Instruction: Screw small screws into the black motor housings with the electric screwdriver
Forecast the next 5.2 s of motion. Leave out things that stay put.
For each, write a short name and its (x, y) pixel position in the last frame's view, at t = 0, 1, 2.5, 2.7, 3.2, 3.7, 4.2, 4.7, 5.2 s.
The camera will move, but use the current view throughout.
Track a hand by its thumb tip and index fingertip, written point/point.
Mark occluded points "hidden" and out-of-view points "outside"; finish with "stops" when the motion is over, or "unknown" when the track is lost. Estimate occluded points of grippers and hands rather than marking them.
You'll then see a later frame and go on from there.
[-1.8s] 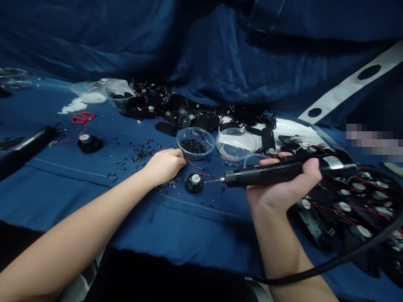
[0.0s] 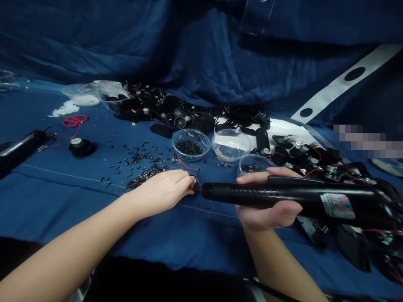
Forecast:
black electric screwdriver: (296, 198) (288, 183) (294, 184) (294, 184) (297, 189) (292, 173) (293, 170) (300, 170) (305, 170)
left hand: (194, 189)/(188, 191) (194, 194)/(193, 188) (197, 191)/(193, 180) (198, 190)/(193, 180) (195, 184)/(197, 182) (185, 161)/(188, 161) (208, 168)/(199, 164) (197, 173)/(200, 168) (199, 171)/(192, 171)
right hand: (299, 205)/(267, 171) (328, 178)/(280, 162) (347, 185)/(287, 164) (346, 184)/(287, 163) (344, 190)/(291, 167) (354, 171)/(299, 159) (353, 170)/(306, 160) (362, 172)/(314, 162) (367, 173)/(320, 163)

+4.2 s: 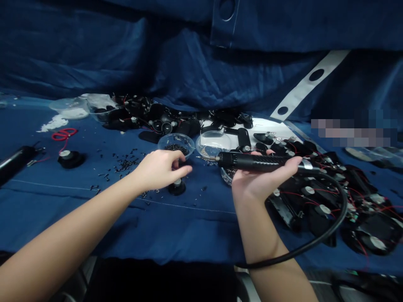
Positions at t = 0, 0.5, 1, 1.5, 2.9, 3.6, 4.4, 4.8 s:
black electric screwdriver: (261, 163) (267, 162) (271, 162) (277, 163) (272, 162) (266, 163) stops
round black motor with red wires and green board: (177, 186) (177, 186) (178, 185) hidden (178, 184) (185, 178) (189, 181) (188, 180)
left hand: (191, 168)/(184, 166) (179, 173)/(184, 169) (185, 172)/(180, 173) (188, 175)/(183, 175) (162, 195)/(168, 195) (177, 181)/(181, 182) (183, 187)/(186, 187) (183, 185)/(185, 188)
right hand: (304, 158)/(270, 153) (310, 159)/(276, 154) (315, 160)/(281, 155) (325, 161)/(288, 156) (315, 159)/(278, 155) (313, 159)/(274, 152) (306, 156)/(270, 152) (303, 155)/(270, 151)

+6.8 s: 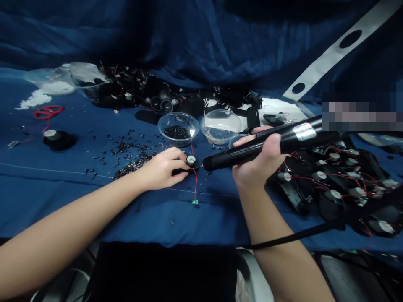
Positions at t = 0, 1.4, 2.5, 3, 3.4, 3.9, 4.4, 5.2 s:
black electric screwdriver: (264, 145) (210, 115) (214, 120) (220, 119) (225, 119) (215, 113) (268, 113) (278, 155)
left hand: (187, 172)/(190, 171) (188, 168)/(187, 171) (188, 166)/(187, 168) (189, 167)/(188, 168) (188, 165)/(188, 167) (188, 166)/(187, 168) (185, 165)/(189, 164) (186, 184)/(191, 180)
right hand: (277, 134)/(254, 131) (185, 134)/(192, 120) (180, 146)/(186, 129) (188, 142)/(193, 123) (192, 139)/(199, 121) (183, 131)/(194, 122) (236, 126)/(238, 106) (255, 140)/(251, 135)

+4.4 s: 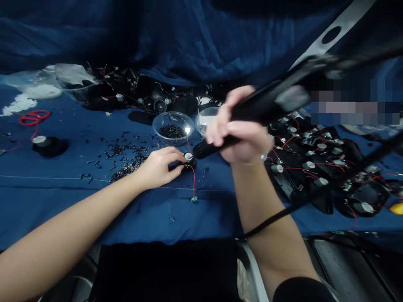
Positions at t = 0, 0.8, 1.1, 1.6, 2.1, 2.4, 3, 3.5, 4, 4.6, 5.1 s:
black electric screwdriver: (258, 109) (270, 148) (247, 145) (247, 145) (257, 140) (250, 141) (245, 143) (244, 142) stops
flat black oblong housing: hidden hidden hidden (142, 119) (102, 91) (97, 93) (170, 154) (168, 163) (170, 171) (174, 172) (176, 172)
left hand: (183, 164)/(186, 163) (184, 183)/(189, 178) (150, 144)/(153, 142) (148, 126)/(149, 125) (110, 91)/(113, 98) (68, 80)/(88, 84) (176, 157)/(179, 153) (168, 174)/(176, 151) (173, 182)/(179, 165) (181, 184)/(183, 169) (183, 183)/(185, 170)
right hand: (229, 123)/(230, 104) (248, 135)/(245, 131) (218, 141)/(223, 133) (219, 140)/(224, 134) (235, 133)/(233, 131) (228, 136)/(227, 133) (226, 139)/(224, 135) (225, 137)/(223, 134) (227, 138)/(221, 134) (225, 137)/(221, 134) (220, 138)/(219, 138)

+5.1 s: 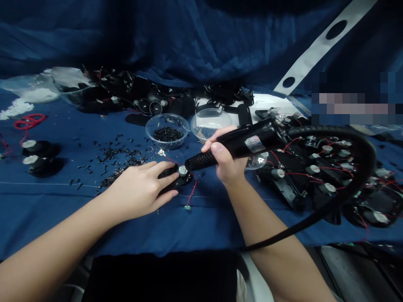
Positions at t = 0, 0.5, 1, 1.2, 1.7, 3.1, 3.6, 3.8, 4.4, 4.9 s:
black electric screwdriver: (236, 145) (236, 146) (268, 148) (265, 138) (251, 140) (243, 146) (242, 149) (243, 148) (245, 147) (250, 131)
left hand: (175, 190)/(179, 175) (176, 191)/(180, 175) (156, 162)/(160, 163) (126, 149)/(133, 150) (128, 177)/(137, 179) (152, 165)/(150, 162) (160, 172)/(151, 170) (160, 172)/(152, 172) (162, 170)/(153, 171) (163, 165)/(165, 165)
right hand: (210, 142)/(211, 142) (210, 143)/(211, 141) (270, 136)/(244, 134) (302, 116)/(263, 122) (268, 118)/(244, 121) (285, 120)/(237, 124) (287, 120)/(235, 127) (288, 121)/(236, 127) (287, 120)/(237, 127) (265, 111)/(221, 121)

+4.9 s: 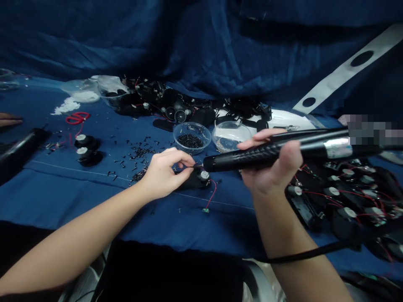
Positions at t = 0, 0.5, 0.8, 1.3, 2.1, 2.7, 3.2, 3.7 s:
black electric screwdriver: (283, 149) (232, 133) (228, 134) (226, 127) (233, 132) stops
left hand: (190, 168)/(193, 168) (194, 172)/(192, 173) (195, 175)/(193, 175) (196, 191)/(191, 171) (199, 189)/(201, 171) (200, 188)/(197, 172) (201, 189)/(199, 169) (202, 190)/(199, 173)
right hand: (300, 136)/(256, 137) (205, 135)/(209, 143) (199, 140)/(207, 145) (201, 132)/(207, 139) (208, 127)/(216, 143) (207, 130)/(215, 138) (207, 133)/(212, 134) (203, 139)/(205, 137)

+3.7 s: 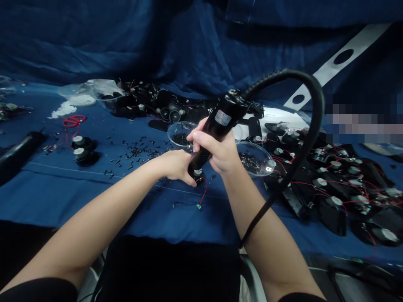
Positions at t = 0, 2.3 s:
black electric screwdriver: (217, 128) (262, 184)
flat black oblong housing: (191, 174) (185, 168)
round black motor with red wire: (82, 143) (124, 145)
left hand: (196, 185)/(194, 169) (113, 110)/(118, 104)
right hand: (190, 134)/(194, 132) (237, 187)/(241, 152)

